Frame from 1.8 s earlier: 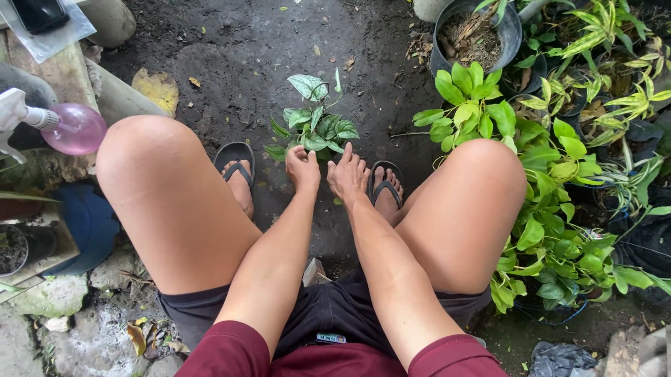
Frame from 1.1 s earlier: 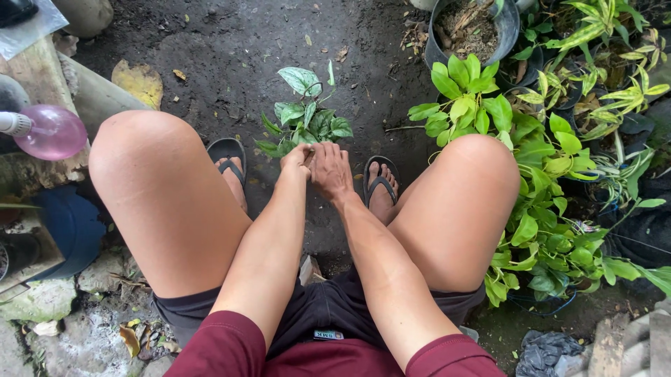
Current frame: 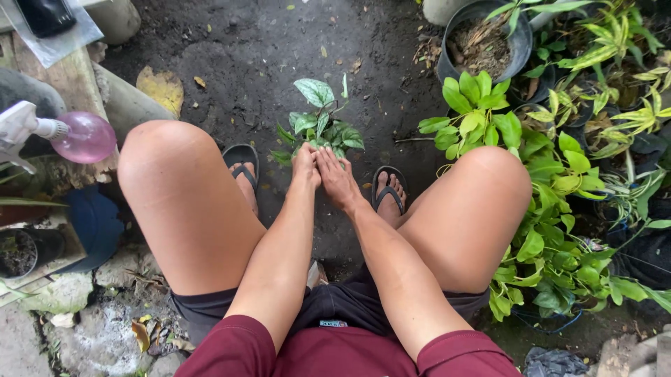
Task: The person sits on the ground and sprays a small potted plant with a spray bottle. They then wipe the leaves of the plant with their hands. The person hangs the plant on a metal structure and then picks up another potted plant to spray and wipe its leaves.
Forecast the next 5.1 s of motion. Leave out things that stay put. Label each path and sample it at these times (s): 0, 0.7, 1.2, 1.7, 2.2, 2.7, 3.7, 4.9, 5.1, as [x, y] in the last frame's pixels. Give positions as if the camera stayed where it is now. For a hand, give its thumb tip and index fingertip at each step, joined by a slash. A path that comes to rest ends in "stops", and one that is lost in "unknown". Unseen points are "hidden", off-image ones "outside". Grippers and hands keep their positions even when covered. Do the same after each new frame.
small potted plant with silvery patterned leaves and wire hanger: [320, 128] [324, 134] [316, 134] [346, 144] [334, 134] [336, 136] [336, 136] [333, 132] [331, 134]
left hand: [315, 149]/[316, 150] [346, 103]/[312, 88] [341, 87]/[350, 82] [351, 96]/[356, 87] [314, 154]/[322, 143] [332, 144]/[326, 133] [334, 149]/[341, 160] [325, 150]/[318, 153] [311, 148]/[311, 151]
right hand: [325, 172]/[316, 153] [350, 165]/[348, 158] [353, 155]/[351, 138] [337, 158]/[337, 147] [324, 158]/[319, 157] [322, 148]/[322, 143] [333, 140]/[330, 144] [323, 162]/[326, 159] [323, 160]/[322, 168]

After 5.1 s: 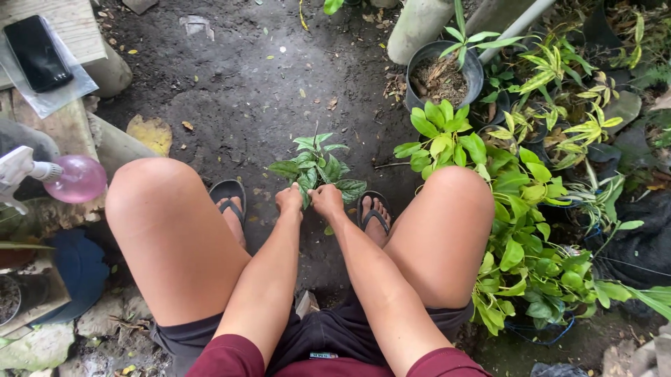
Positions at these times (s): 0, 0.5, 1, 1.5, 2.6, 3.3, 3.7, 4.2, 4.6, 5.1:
small potted plant with silvery patterned leaves and wire hanger: [315, 170] [314, 170] [312, 173] [315, 175] [314, 173] [317, 187] [323, 195] [332, 174] [340, 121] [319, 72]
left hand: [297, 184]/[297, 188] [291, 193]/[289, 191] [331, 198]/[322, 207] [309, 200]/[305, 204] [275, 164]/[273, 152] [326, 160]/[326, 151] [330, 148]/[332, 143] [363, 70]/[355, 44] [343, 49]/[347, 51] [323, 19]/[329, 21]
right hand: [309, 195]/[309, 202] [327, 190]/[331, 192] [335, 192]/[340, 191] [349, 197]/[346, 189] [339, 155]/[339, 156] [316, 175]/[320, 160] [314, 160]/[319, 155] [351, 72]/[345, 95] [347, 49]/[342, 52] [326, 24]/[322, 22]

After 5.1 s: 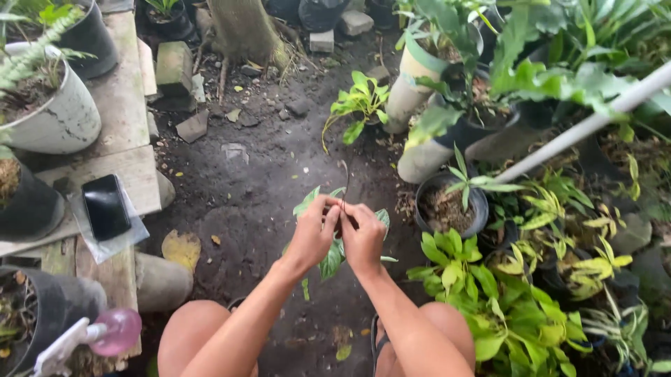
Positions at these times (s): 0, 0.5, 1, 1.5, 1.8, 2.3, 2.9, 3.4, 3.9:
small potted plant with silvery patterned leaves and wire hanger: [333, 249] [328, 174] hidden hidden hidden hidden outside hidden hidden
left hand: [338, 209]/[343, 205] [325, 128]/[330, 128] unknown
right hand: [340, 208]/[337, 208] [329, 131]/[325, 124] unknown

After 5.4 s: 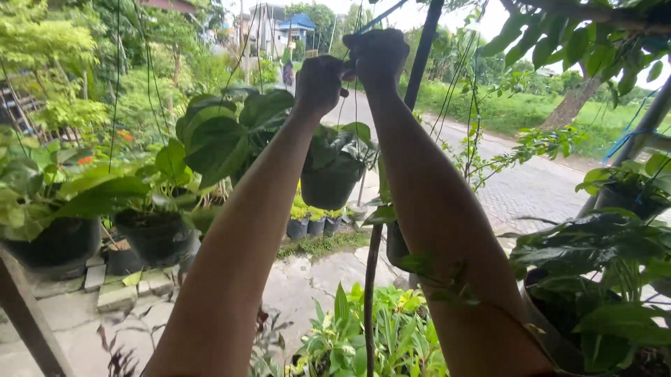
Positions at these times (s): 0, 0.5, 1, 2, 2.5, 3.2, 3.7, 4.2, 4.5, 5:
small potted plant with silvery patterned leaves and wire hanger: [333, 170] [353, 189] hidden hidden hidden hidden hidden hidden hidden hidden
left hand: [349, 66]/[355, 71] [367, 132]/[348, 109] [405, 310]/[399, 313] unknown

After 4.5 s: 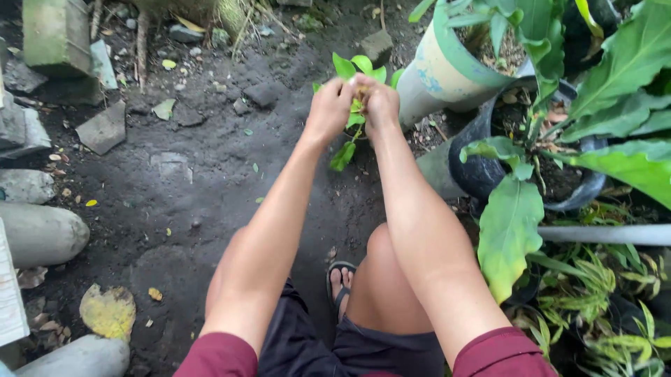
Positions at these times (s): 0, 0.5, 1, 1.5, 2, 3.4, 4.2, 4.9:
small potted plant with lime-green leaves and yellow hanger: [354, 113] [342, 183] [321, 325] outside outside outside stops
left hand: [354, 83]/[356, 100] [374, 104]/[371, 125] [395, 250]/[374, 272] [373, 341]/[391, 336] outside outside outside outside
right hand: [361, 85]/[357, 79] [369, 125]/[363, 137] [370, 264]/[370, 257] [412, 356]/[400, 355] outside outside outside outside

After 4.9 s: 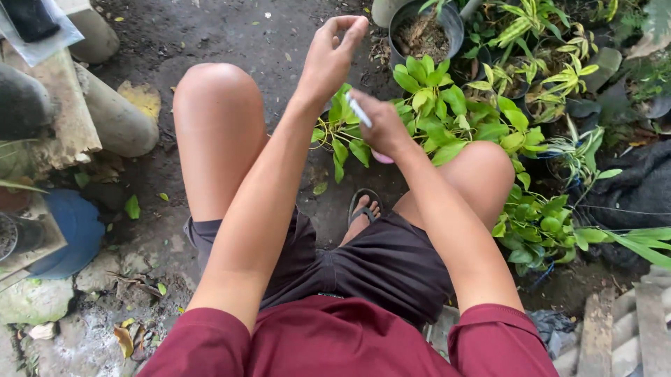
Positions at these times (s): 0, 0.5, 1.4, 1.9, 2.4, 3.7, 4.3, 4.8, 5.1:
small potted plant with lime-green leaves and yellow hanger: [342, 128] [342, 128] [336, 124] [340, 119] [334, 126] [334, 126] [329, 124] stops
pink spray bottle with white trigger: [373, 132] [350, 167] [369, 175] [361, 188] [354, 190] [362, 186] [357, 165] [323, 164] [343, 160]
left hand: [363, 25]/[364, 24] [311, 56]/[312, 62] [314, 138]/[315, 138] [319, 134]/[319, 132] [337, 153]/[326, 151] [327, 153]/[320, 155] [313, 152]/[306, 155] [295, 153]/[290, 157] [291, 152]/[286, 157]
right hand: [370, 122]/[347, 95] [346, 162]/[326, 144] [364, 167]/[354, 140] [357, 175]/[357, 151] [348, 175]/[346, 152] [359, 167]/[365, 149] [355, 147]/[361, 124] [320, 150]/[317, 124] [341, 143]/[346, 117]

